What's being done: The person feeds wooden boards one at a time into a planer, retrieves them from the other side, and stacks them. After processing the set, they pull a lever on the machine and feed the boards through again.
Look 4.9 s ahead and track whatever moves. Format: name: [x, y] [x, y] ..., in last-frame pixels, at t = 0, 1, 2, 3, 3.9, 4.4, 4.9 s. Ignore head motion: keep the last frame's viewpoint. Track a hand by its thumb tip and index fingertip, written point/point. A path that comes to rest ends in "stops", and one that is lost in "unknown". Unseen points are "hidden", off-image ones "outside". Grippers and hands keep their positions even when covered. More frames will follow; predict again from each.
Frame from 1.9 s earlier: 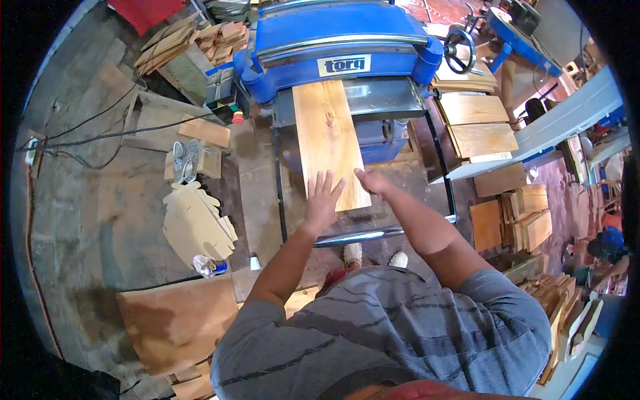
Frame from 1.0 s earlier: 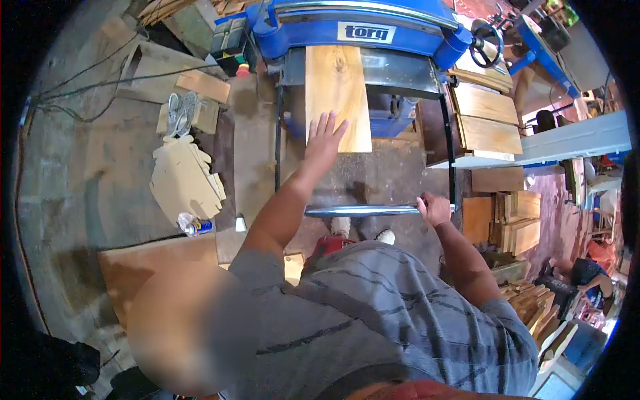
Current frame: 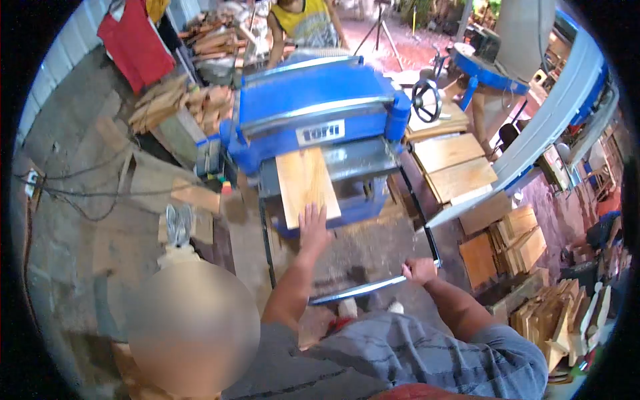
wooden board with dark knot: [306, 184] [309, 162] [309, 162] [309, 162] hidden hidden hidden
wooden board with brown patch: [463, 180] [463, 180] [471, 180] [458, 214] [314, 221] [312, 207] [310, 205]
left hand: [329, 233]/[323, 206] [434, 196]/[430, 191] [431, 196]/[422, 198] [443, 230]/[437, 232] [338, 292]/[326, 262] [322, 271]/[325, 239] [316, 258]/[320, 230]
right hand: [402, 267]/[408, 268] [457, 204]/[455, 208] [462, 201]/[458, 199] [463, 283]/[460, 279] [343, 250]/[342, 253] [339, 238]/[342, 243] [375, 296]/[388, 282]

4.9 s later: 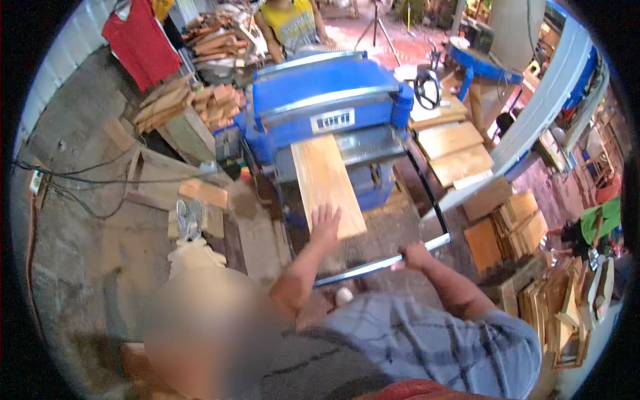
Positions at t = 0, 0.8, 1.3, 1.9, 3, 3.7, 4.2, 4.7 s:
wooden board with brown patch: [327, 186] [327, 185] [327, 185] [320, 184] [317, 172] [315, 166] [313, 159] [313, 150]
left hand: [335, 236]/[338, 208] [335, 233]/[340, 206] [334, 235]/[326, 211] [310, 222]/[309, 228] [338, 195]/[328, 181] [331, 180]/[328, 172] [345, 170]/[344, 163] [443, 170]/[439, 170]
right hand: [393, 270]/[404, 256] [398, 264]/[402, 256] [394, 267]/[402, 255] [341, 206]/[341, 210] [419, 200]/[424, 190] [436, 208]/[430, 200] [435, 211]/[430, 202] [441, 193]/[440, 195]

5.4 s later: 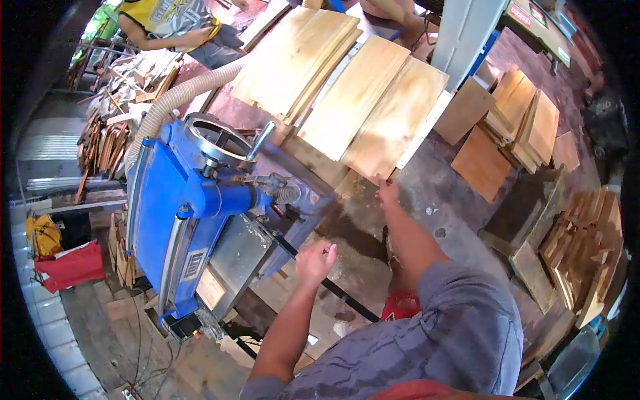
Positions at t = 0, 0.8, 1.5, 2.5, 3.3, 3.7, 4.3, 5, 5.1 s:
pale wooden board: [397, 118] [342, 299] [267, 384] [255, 375] [236, 360] [230, 349] [216, 346] stops
left hand: [334, 247]/[328, 249] [324, 310]/[337, 293] [274, 381]/[283, 371] [280, 367]/[275, 353] [298, 368]/[275, 358] [277, 351]/[258, 342] [301, 377]/[293, 369] [305, 372]/[299, 368] [305, 372]/[299, 368]
right hand: [380, 175]/[382, 179] [391, 385]/[388, 366] [331, 394]/[304, 399] [311, 395]/[307, 383] [291, 348]/[290, 349] [286, 339]/[287, 336] [354, 345]/[352, 341] [358, 336]/[357, 332] [357, 339]/[355, 334]

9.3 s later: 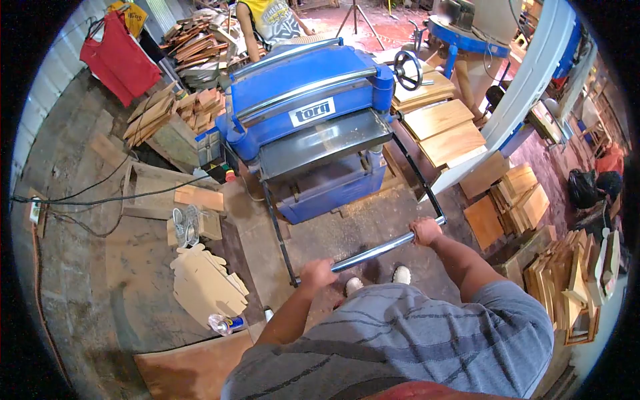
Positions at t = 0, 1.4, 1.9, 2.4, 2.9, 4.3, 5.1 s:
left hand: [335, 275]/[331, 267] [338, 277]/[334, 267] [339, 276]/[333, 269] [338, 276]/[330, 270] [339, 276]/[330, 270] [430, 151]/[424, 153] [428, 153]/[423, 154]
right hand: [415, 240]/[415, 232] [414, 241]/[416, 233] [415, 239]/[416, 234] [415, 237]/[415, 233] [415, 240]/[415, 233] [438, 167]/[436, 172] [439, 176]/[439, 179]

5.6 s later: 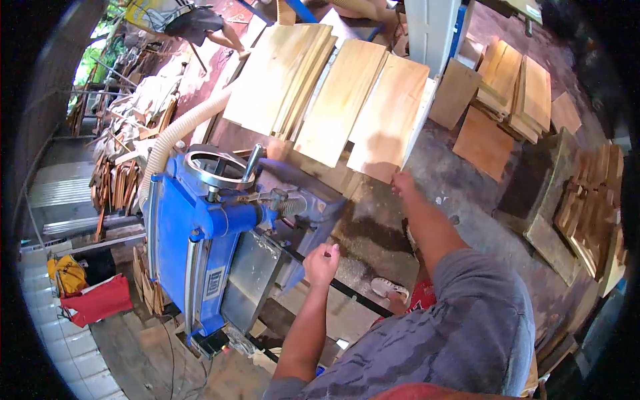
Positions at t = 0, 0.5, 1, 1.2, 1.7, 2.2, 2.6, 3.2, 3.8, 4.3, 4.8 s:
wooden board with dark streak: [389, 117] [389, 117] [389, 116] [398, 119] [430, 201] [331, 315] [326, 365] [305, 376] [285, 350] [278, 340] [274, 340]
left hand: [337, 246]/[330, 252] [336, 245]/[330, 251] [336, 245]/[332, 252] [336, 246]/[331, 251] [335, 249]/[329, 250] [337, 298]/[348, 304] [321, 388]/[335, 380] [286, 390]/[294, 377] [281, 372]/[293, 363] [292, 364]/[298, 356] [299, 369]/[299, 360]
right hand: [390, 176]/[391, 179] [376, 173]/[379, 174] [380, 170]/[381, 175] [397, 175]/[396, 175] [453, 266]/[444, 253] outside/[380, 393] outside outside [320, 387]/[303, 384] [306, 382]/[293, 378] [306, 375]/[293, 370]

